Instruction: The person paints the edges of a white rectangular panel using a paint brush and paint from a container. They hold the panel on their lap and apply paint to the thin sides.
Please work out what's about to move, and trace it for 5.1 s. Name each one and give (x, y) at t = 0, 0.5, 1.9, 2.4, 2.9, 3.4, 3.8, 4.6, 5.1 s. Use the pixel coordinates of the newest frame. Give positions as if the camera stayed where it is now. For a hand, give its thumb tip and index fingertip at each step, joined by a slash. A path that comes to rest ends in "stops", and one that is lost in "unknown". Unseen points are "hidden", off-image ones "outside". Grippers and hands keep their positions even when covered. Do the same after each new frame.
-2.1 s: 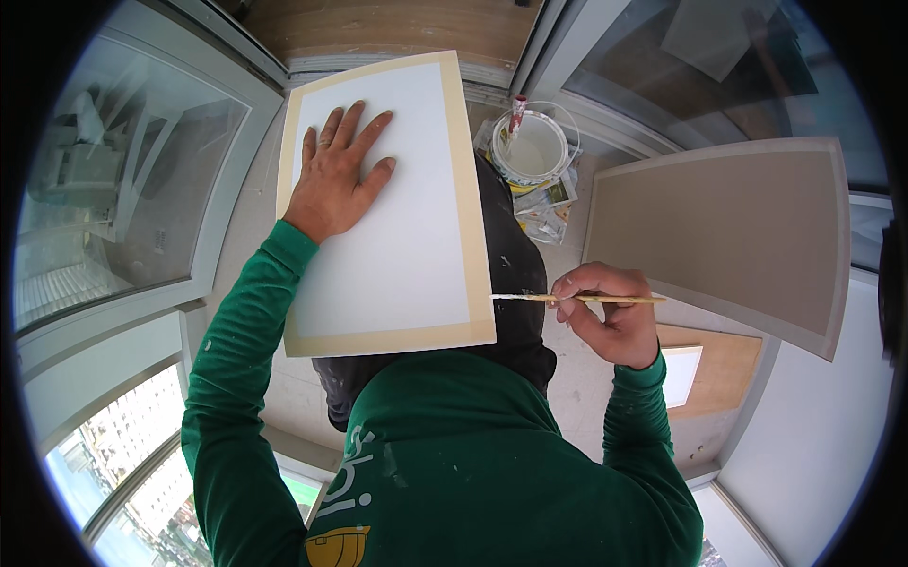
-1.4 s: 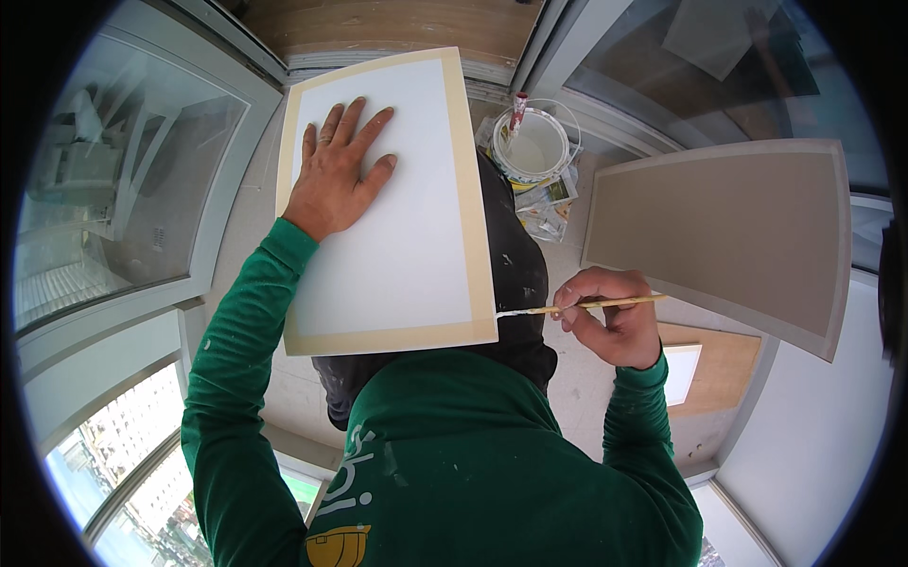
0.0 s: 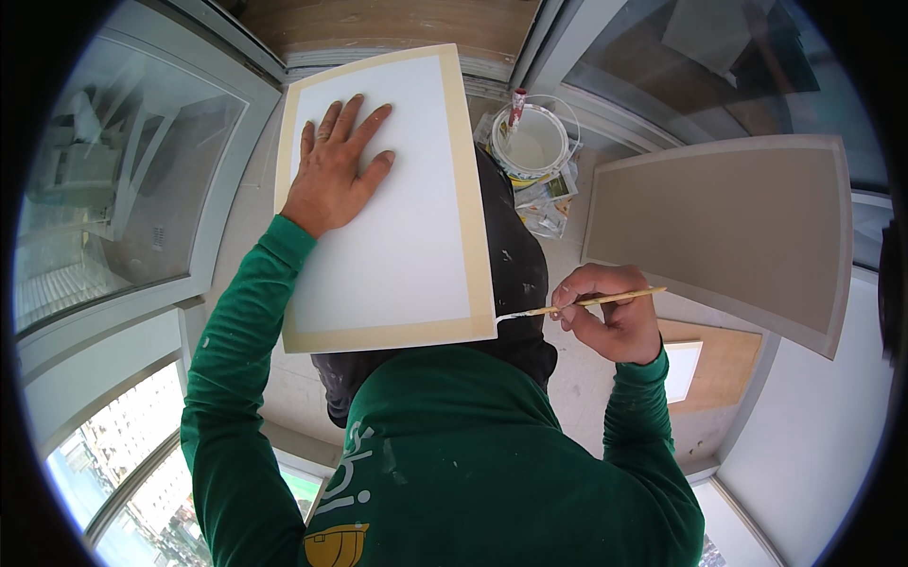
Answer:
thin wooden paint brush: (582, 303) (584, 319) (580, 273) (581, 285) (578, 269) (584, 274) (590, 263) (587, 214) (572, 246)
right hand: (569, 314)/(565, 306) (570, 325)/(565, 318) (562, 278)/(560, 269) (564, 289)/(562, 281) (561, 274)/(560, 266) (568, 279)/(569, 270) (583, 263)/(584, 255) (594, 213)/(591, 205) (566, 245)/(564, 232)

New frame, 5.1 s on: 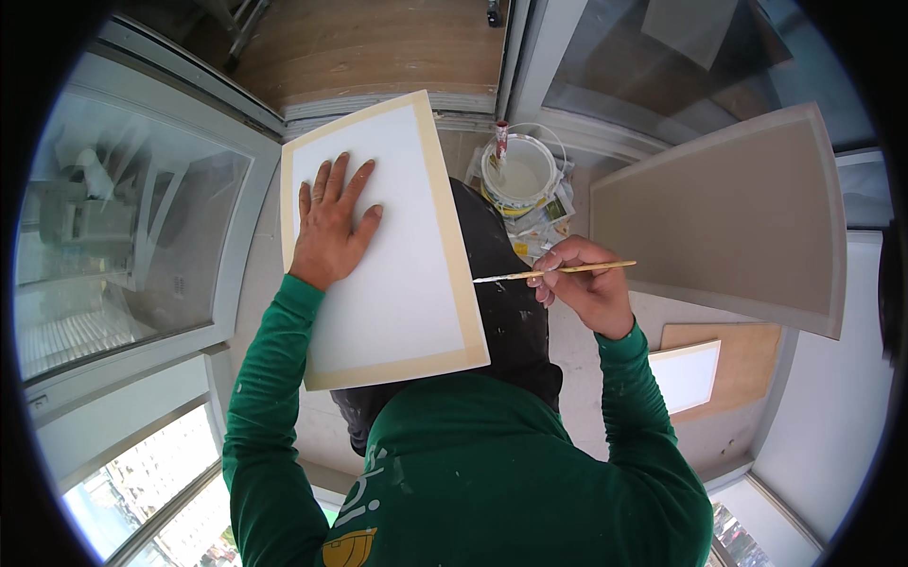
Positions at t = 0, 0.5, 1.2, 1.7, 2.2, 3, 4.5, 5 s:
thin wooden paint brush: (556, 271) (517, 279) (510, 316) (537, 316) (563, 295) (524, 169) (556, 200) (580, 204)
right hand: (550, 271)/(547, 259) (522, 305)/(507, 259) (510, 339)/(495, 294) (542, 339)/(526, 296) (558, 283)/(558, 257) (518, 173)/(521, 168) (554, 202)/(553, 198) (577, 204)/(577, 198)

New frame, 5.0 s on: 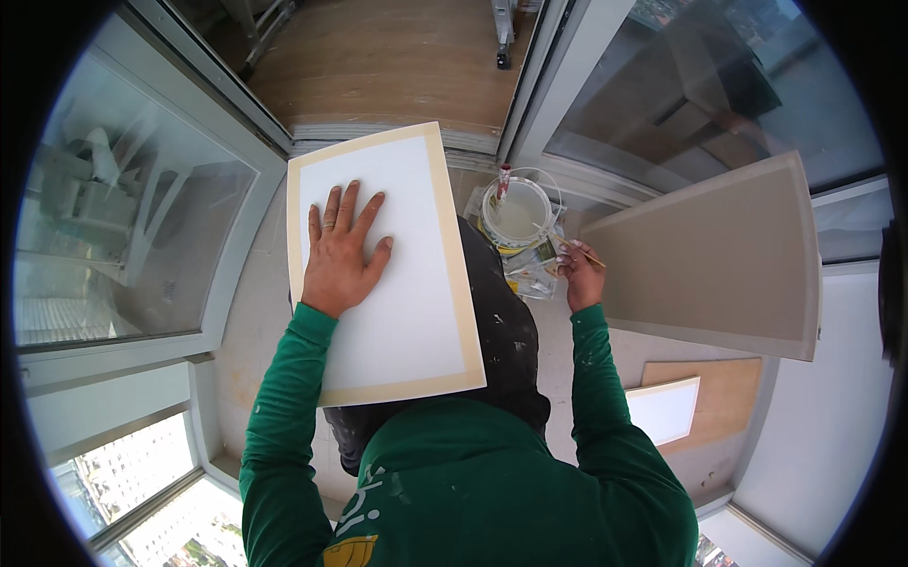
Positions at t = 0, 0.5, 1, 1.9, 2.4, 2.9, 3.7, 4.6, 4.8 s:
thin wooden paint brush: (573, 247) (574, 254) (574, 251) (544, 264) (543, 264) (546, 264) (557, 253) (542, 267) (540, 266)
right hand: (570, 247)/(570, 240) (577, 255)/(574, 250) (585, 253)/(581, 245) (533, 267)/(533, 259) (530, 267)/(527, 259) (529, 268)/(528, 260) (552, 254)/(552, 249) (518, 271)/(519, 261) (519, 270)/(518, 261)

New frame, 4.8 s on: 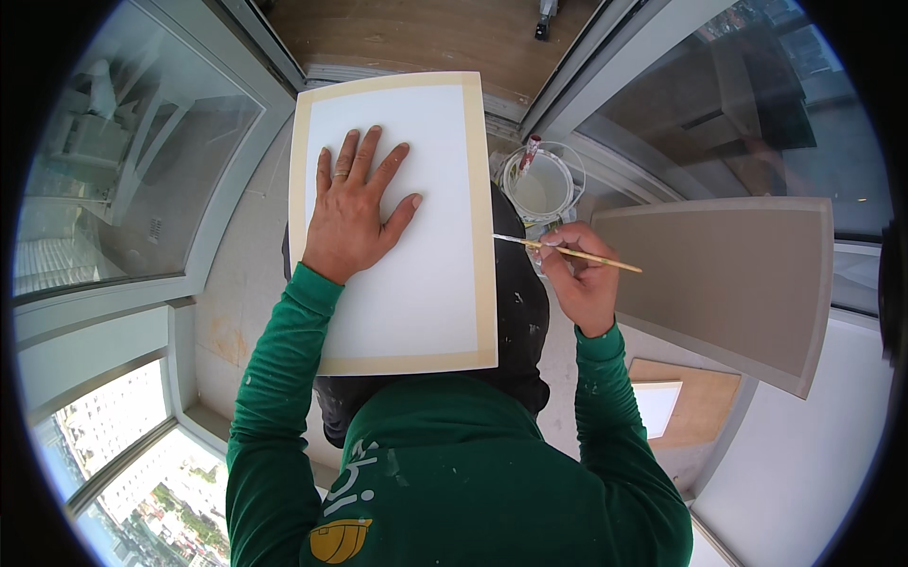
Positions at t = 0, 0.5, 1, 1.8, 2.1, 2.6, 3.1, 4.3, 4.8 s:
thin wooden paint brush: (567, 251) (569, 249) (569, 257) (568, 251) (570, 276) (567, 282) stops
right hand: (544, 251)/(546, 241) (544, 251)/(546, 243) (543, 256)/(545, 251) (543, 252)/(546, 245) (544, 276)/(545, 270) (545, 279)/(544, 275) (541, 283)/(542, 276) stops

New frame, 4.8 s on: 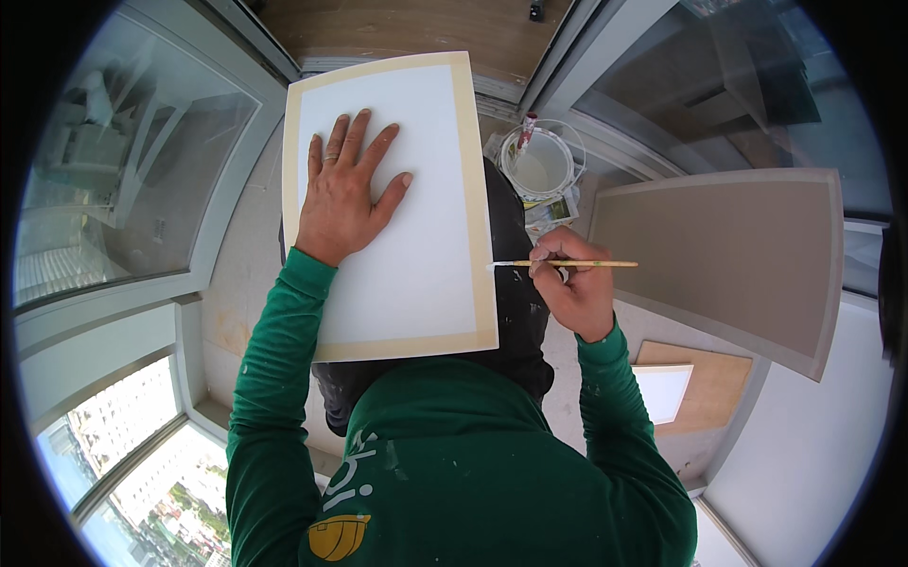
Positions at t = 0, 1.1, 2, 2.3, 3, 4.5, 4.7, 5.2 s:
thin wooden paint brush: (563, 262) (565, 281) (561, 304) (565, 311) (561, 289) (564, 315) (583, 287) (539, 221)
right hand: (537, 263)/(539, 257) (538, 283)/(540, 278) (538, 303)/(537, 294) (543, 313)/(542, 306) (537, 282)/(538, 275) (538, 316)/(540, 310) (565, 285)/(563, 277) (532, 219)/(523, 188)

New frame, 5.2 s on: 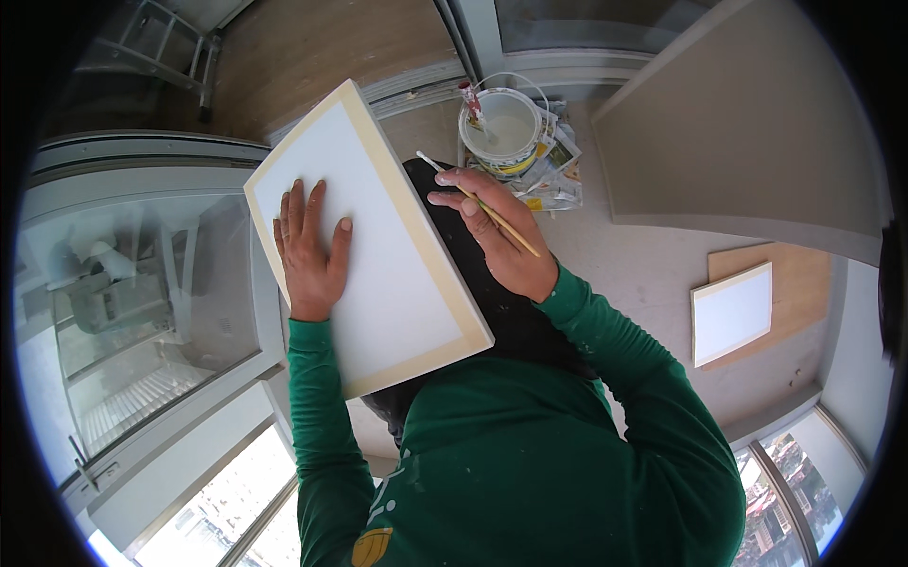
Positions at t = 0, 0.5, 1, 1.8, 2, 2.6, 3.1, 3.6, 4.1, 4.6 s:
thin wooden paint brush: (477, 201) (469, 214) (489, 251) (525, 217) (528, 206) (561, 163) (516, 113) hidden hidden hidden
right hand: (465, 204)/(446, 177) (453, 220)/(437, 193) (478, 259)/(458, 230) (503, 235)/(494, 198) (509, 218)/(504, 181) (534, 166)/(539, 143) (511, 118)/(513, 117) (507, 124)/(510, 123) (514, 127)/(518, 122) (518, 128)/(523, 126)

